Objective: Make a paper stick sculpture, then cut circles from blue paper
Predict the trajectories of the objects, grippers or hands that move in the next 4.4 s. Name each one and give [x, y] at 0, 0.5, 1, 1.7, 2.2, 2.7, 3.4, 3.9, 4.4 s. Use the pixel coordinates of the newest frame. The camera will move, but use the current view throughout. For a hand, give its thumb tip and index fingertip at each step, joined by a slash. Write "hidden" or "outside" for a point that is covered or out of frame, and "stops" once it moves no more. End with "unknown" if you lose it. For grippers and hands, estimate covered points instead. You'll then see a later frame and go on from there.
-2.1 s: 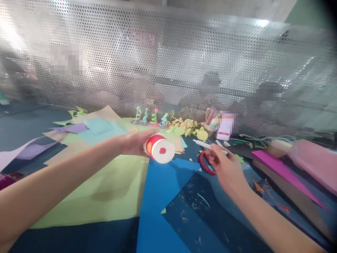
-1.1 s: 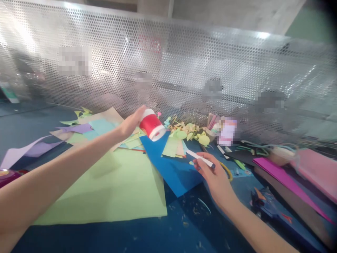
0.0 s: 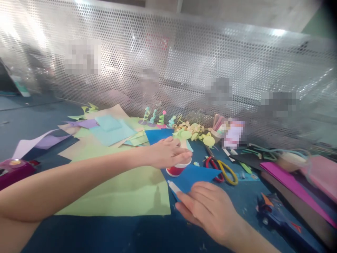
white pen: [176, 190] [168, 178] [168, 178] [182, 182] [198, 177] [198, 167] [201, 160] [200, 167] [198, 178]
left hand: [189, 156]/[192, 155] [191, 165]/[193, 156] [192, 168]/[191, 153] [192, 168]/[192, 154] [185, 168]/[193, 162] [191, 167]/[192, 155] [198, 166]/[196, 157] [196, 164]/[194, 155] [194, 158]/[194, 157]
right hand: [182, 203]/[181, 197] [165, 188]/[167, 183] [165, 190]/[168, 189] [187, 188]/[186, 187] [199, 172]/[198, 182] [199, 159]/[198, 170] [200, 152]/[196, 162] [201, 159]/[202, 176] [199, 169]/[200, 185]

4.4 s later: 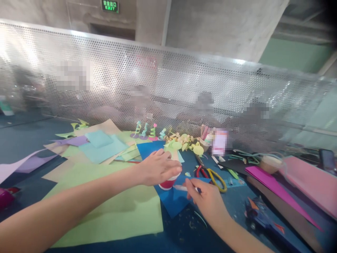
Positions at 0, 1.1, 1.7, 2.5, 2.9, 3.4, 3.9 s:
white pen: [186, 189] [161, 215] [150, 187] [152, 188] [153, 190] [157, 193] [170, 202]
left hand: [180, 170]/[182, 169] [176, 169]/[180, 168] [175, 171]/[179, 167] [175, 177]/[178, 167] stops
right hand: [186, 180]/[189, 196] [169, 221]/[159, 212] [153, 196]/[147, 189] [155, 197]/[149, 189] [159, 202]/[151, 193] [164, 208]/[156, 198] [174, 210]/[169, 203]

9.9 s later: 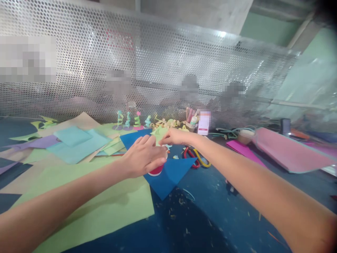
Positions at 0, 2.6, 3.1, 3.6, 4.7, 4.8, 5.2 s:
red and white paper cup: [157, 165] [122, 124] [139, 133] [189, 137] [199, 138] stops
white pen: hidden [182, 158] [199, 143] [213, 144] [214, 146] [213, 147] [201, 145]
left hand: [165, 161]/[166, 154] [112, 114]/[118, 120] [137, 125]/[134, 126] [195, 136]/[184, 125] [205, 168]/[201, 167] [195, 180]/[194, 178] [163, 189]/[158, 176]
right hand: [158, 144]/[164, 148] [190, 157]/[189, 156] [199, 147]/[201, 147] [217, 150]/[216, 150] [208, 149]/[210, 149] [209, 148]/[210, 150] [185, 149]/[188, 147]

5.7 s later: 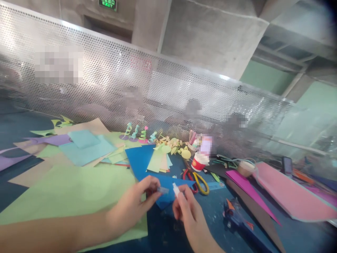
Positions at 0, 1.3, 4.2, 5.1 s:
blue paper sheet: [153, 175] [153, 175] [145, 153] [149, 163]
white pen: [177, 193] [173, 200] [213, 179] [213, 179]
red and yellow scissors: [194, 179] [194, 179] [180, 180] [184, 178]
left hand: [158, 193]/[159, 191] [156, 190]/[158, 186] [158, 140]/[158, 138] [165, 148]/[163, 146]
right hand: [179, 193]/[176, 203] [171, 203]/[170, 208] [176, 172]/[171, 181] [181, 169]/[178, 184]

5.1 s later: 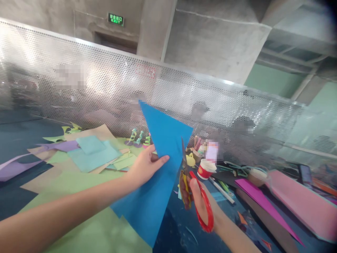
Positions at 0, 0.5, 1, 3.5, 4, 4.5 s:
blue paper sheet: [155, 172] [155, 174] [155, 173] [161, 162] stops
left hand: [170, 157]/[168, 153] [171, 157]/[169, 151] [170, 155]/[169, 151] [166, 161]/[169, 159] [162, 160]/[161, 160] [161, 159]/[161, 160]
right hand: [188, 178]/[184, 194] [190, 177]/[188, 199] [189, 177]/[188, 195] [195, 175]/[192, 198] [193, 175]/[196, 201] unknown

